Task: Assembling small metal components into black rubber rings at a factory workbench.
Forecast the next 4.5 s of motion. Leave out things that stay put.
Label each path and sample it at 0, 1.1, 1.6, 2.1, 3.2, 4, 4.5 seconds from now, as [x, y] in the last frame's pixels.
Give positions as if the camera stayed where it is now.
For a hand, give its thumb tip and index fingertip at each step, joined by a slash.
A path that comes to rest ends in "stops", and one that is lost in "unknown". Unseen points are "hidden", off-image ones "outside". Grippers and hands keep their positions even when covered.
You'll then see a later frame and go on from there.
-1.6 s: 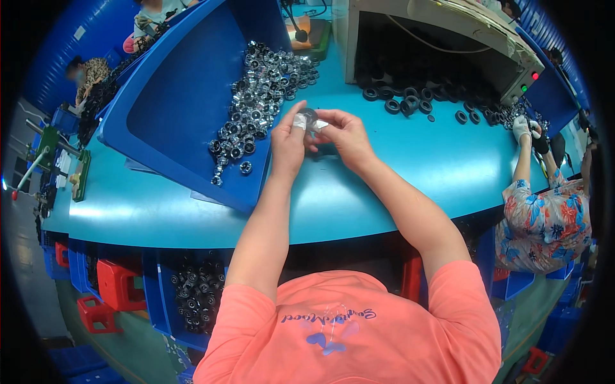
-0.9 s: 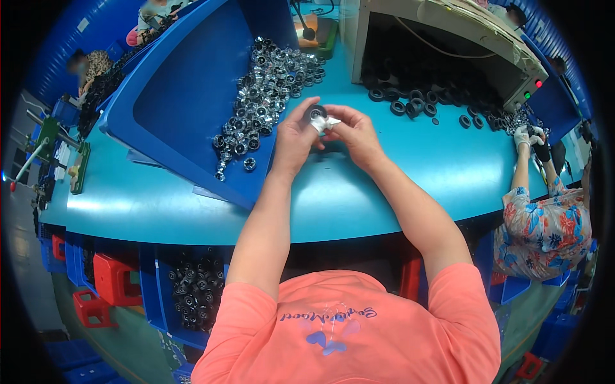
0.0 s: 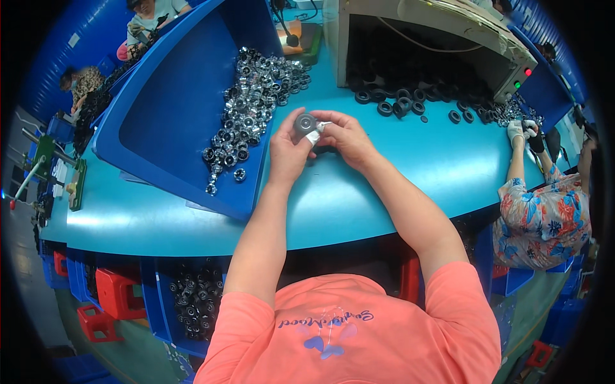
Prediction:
black rubber ring: [306, 124] [314, 129] [306, 129] [313, 127] stops
chrome metal hub: [306, 123] [313, 127] [308, 129] [313, 127] stops
left hand: [317, 134]/[305, 111] [320, 139]/[311, 115] [309, 135]/[307, 120] [319, 140]/[311, 117] [305, 127]/[309, 116] [325, 141]/[319, 116] [324, 140]/[314, 119]
right hand: [320, 126]/[311, 116] [324, 120]/[311, 125] [316, 125]/[306, 130] [322, 118]/[312, 125] [318, 124]/[310, 123] [322, 119]/[318, 116] [325, 115]/[319, 111]

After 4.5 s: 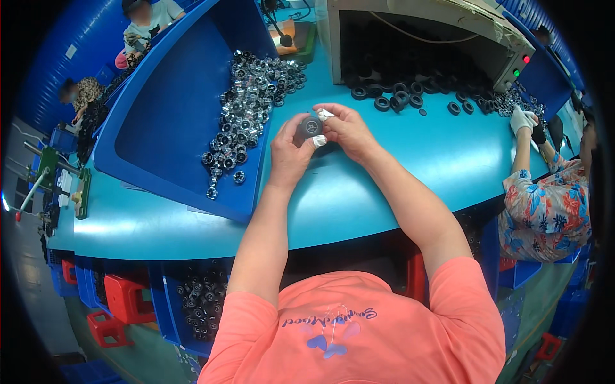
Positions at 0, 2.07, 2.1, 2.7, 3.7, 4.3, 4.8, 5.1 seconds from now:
black rubber ring: [358, 93] [294, 133] [293, 133] [280, 135] [281, 138] [291, 142] stops
chrome metal hub: hidden hidden hidden hidden [313, 122] [305, 143] [303, 138] [300, 139]
left hand: [320, 138]/[308, 118] [286, 141]/[293, 122] [285, 141]/[292, 122] [265, 139]/[283, 125] [282, 139]/[283, 124] [305, 145]/[288, 137] [282, 138]/[296, 133] [281, 139]/[297, 133]
right hand: [320, 114]/[313, 110] [296, 149]/[297, 113] [296, 149]/[297, 113] [299, 115]/[297, 99] [311, 133]/[308, 117] [302, 153]/[298, 136] [301, 145]/[299, 128] [302, 148]/[297, 130]

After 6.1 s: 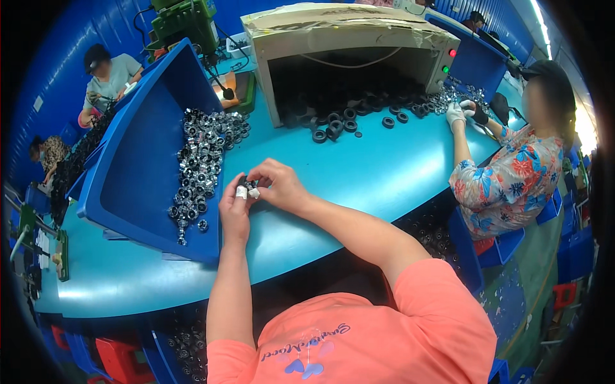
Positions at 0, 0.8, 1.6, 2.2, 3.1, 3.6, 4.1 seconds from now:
black rubber ring: [244, 184] [245, 187] [243, 184] [248, 182] [251, 189] [192, 336] hidden
chrome metal hub: [251, 185] [246, 188] [245, 185] [249, 181] [251, 188] [192, 335] hidden
left hand: [246, 186]/[246, 174] [248, 185]/[249, 178] [247, 186]/[245, 174] [261, 193]/[249, 170] [268, 197]/[253, 180] [205, 339]/[188, 328] [278, 276]/[282, 268]
right hand: [258, 189]/[254, 178] [258, 191]/[250, 179] [256, 187]/[249, 178] [257, 184]/[251, 177] [260, 166]/[255, 174] [256, 178]/[253, 182] [203, 231]/[184, 220]

